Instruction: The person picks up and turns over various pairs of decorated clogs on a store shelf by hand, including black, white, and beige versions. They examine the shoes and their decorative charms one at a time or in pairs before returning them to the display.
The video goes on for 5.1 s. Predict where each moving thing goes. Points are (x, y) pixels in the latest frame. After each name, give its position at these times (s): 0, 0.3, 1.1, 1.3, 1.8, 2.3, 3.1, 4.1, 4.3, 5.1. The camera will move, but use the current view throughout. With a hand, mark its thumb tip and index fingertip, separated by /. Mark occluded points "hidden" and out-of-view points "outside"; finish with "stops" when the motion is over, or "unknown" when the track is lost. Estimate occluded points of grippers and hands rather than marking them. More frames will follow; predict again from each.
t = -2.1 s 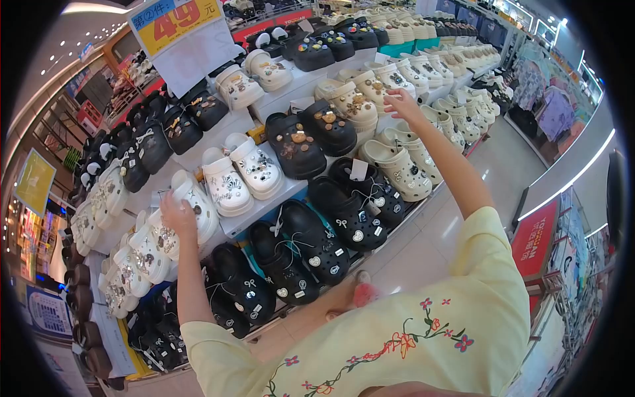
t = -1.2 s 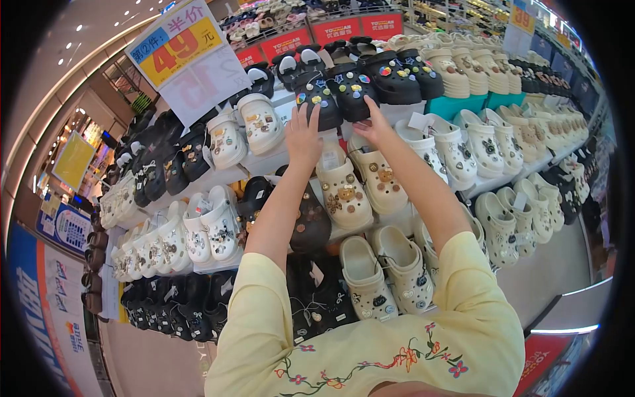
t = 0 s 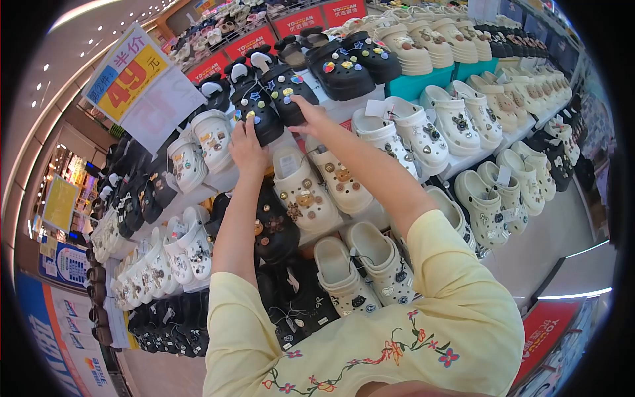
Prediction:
left hand: (263, 146)/(251, 116) (264, 144)/(250, 115) (315, 209)/(310, 209) (323, 185)/(315, 176) (343, 75)/(334, 105) (340, 71)/(340, 85) (390, 99)/(384, 102) (466, 302)/(464, 292) (481, 298)/(479, 288) (535, 237)/(531, 229)
right hand: (290, 96)/(304, 107) (294, 97)/(298, 111) (379, 157)/(381, 151) (387, 122)/(400, 109) (393, 51)/(384, 73) (384, 52)/(375, 68) (405, 79)/(389, 87) (468, 300)/(464, 301) (486, 294)/(482, 294) (543, 235)/(538, 233)

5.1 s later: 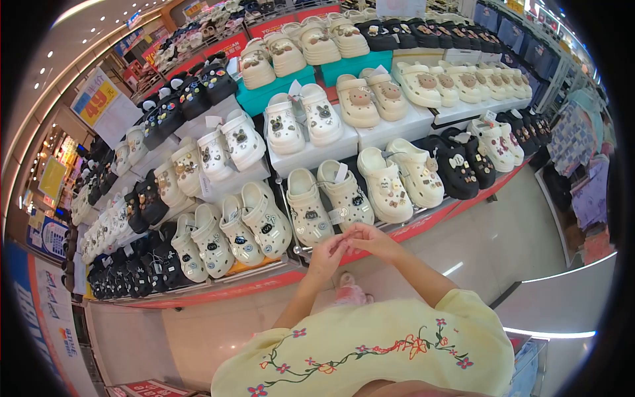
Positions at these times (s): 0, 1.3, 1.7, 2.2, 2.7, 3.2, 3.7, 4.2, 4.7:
left hand: (346, 243)/(347, 234) (258, 75)/(261, 62) (258, 83)/(261, 65) (255, 83)/(260, 68) (262, 87)/(264, 69) (314, 69)/(313, 47) (323, 62)/(327, 40) (325, 64)/(328, 41) (318, 63)/(321, 41)
right hand: (349, 242)/(345, 239) (291, 75)/(284, 51) (290, 74)/(282, 53) (286, 75)/(279, 54) (299, 74)/(294, 52) (353, 59)/(346, 35) (356, 56)/(346, 37) (359, 56)/(350, 37) (352, 56)/(349, 37)

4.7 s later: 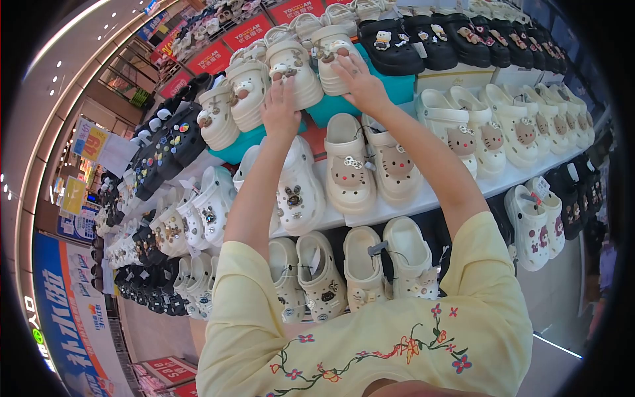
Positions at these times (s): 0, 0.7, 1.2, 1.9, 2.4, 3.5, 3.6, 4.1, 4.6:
left hand: (293, 109)/(290, 77) (310, 151)/(296, 125) (284, 262)/(272, 251) (372, 364)/(371, 357) (396, 375)/(399, 367) (470, 364)/(471, 356) (472, 359)/(474, 350) (484, 298)/(485, 289) (460, 183)/(459, 174)
right hand: (345, 93)/(335, 65) (355, 83)/(341, 66) (367, 160)/(366, 150) (377, 363)/(378, 360) (400, 373)/(404, 366) (473, 363)/(473, 356) (476, 358)/(476, 350) (487, 294)/(488, 286) (474, 179)/(472, 165)

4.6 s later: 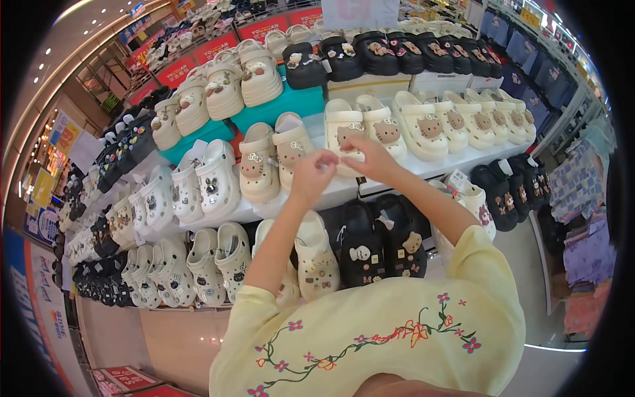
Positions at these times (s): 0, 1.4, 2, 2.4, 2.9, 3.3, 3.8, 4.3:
left hand: (334, 165)/(335, 159) (298, 70)/(304, 83) (308, 106)/(303, 107) (311, 209)/(305, 205) (351, 252)/(346, 250) (442, 245)/(438, 242) (445, 234)/(443, 232) (420, 187)/(414, 179)
right hand: (347, 160)/(345, 150) (349, 60)/(345, 72) (369, 78)/(363, 82) (449, 132)/(448, 130) (485, 186)/(484, 182) (523, 225)/(524, 220) (522, 222)/(523, 219) (473, 157)/(473, 151)

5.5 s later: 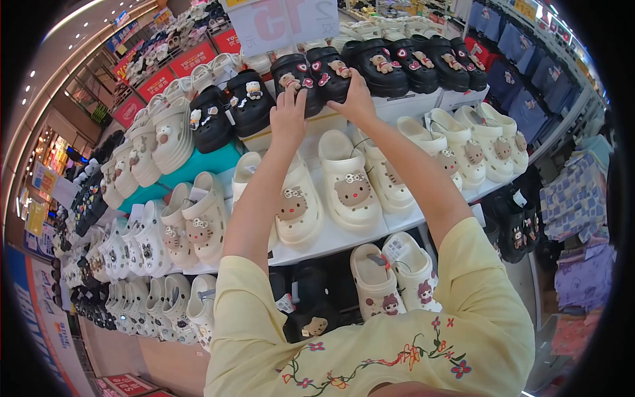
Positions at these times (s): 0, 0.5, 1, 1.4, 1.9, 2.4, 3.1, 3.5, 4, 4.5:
left hand: (301, 119)/(304, 90) (299, 116)/(303, 90) (298, 117)/(303, 88) (307, 122)/(306, 96) (382, 108)/(364, 89) (386, 83)/(380, 92) (411, 105)/(396, 102) (467, 107)/(447, 80) (464, 112)/(450, 85) (466, 236)/(466, 225)
right hand: (329, 105)/(352, 69) (346, 115)/(361, 80) (357, 151)/(360, 107) (404, 153)/(408, 118) (433, 107)/(448, 87) (420, 93)/(436, 70) (446, 84)/(463, 69) (471, 83)/(491, 75) (472, 85)/(487, 76) (519, 151)/(526, 140)

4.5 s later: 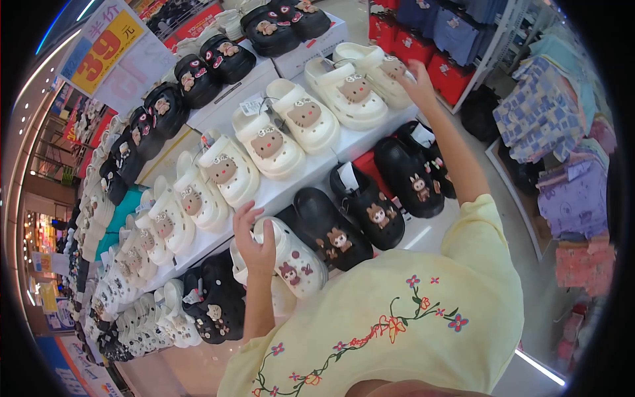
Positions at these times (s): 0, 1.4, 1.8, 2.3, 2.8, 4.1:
left hand: (269, 223)/(263, 213) (388, 122)/(346, 117) (386, 122)/(348, 118) (428, 187)/(392, 179) (431, 182)/(395, 178) (348, 228)/(315, 220)
right hand: (396, 80)/(408, 63) (401, 107)/(413, 77) (403, 107)/(414, 78) (446, 145)/(442, 130) (444, 151)/(435, 139) (365, 224)/(360, 190)

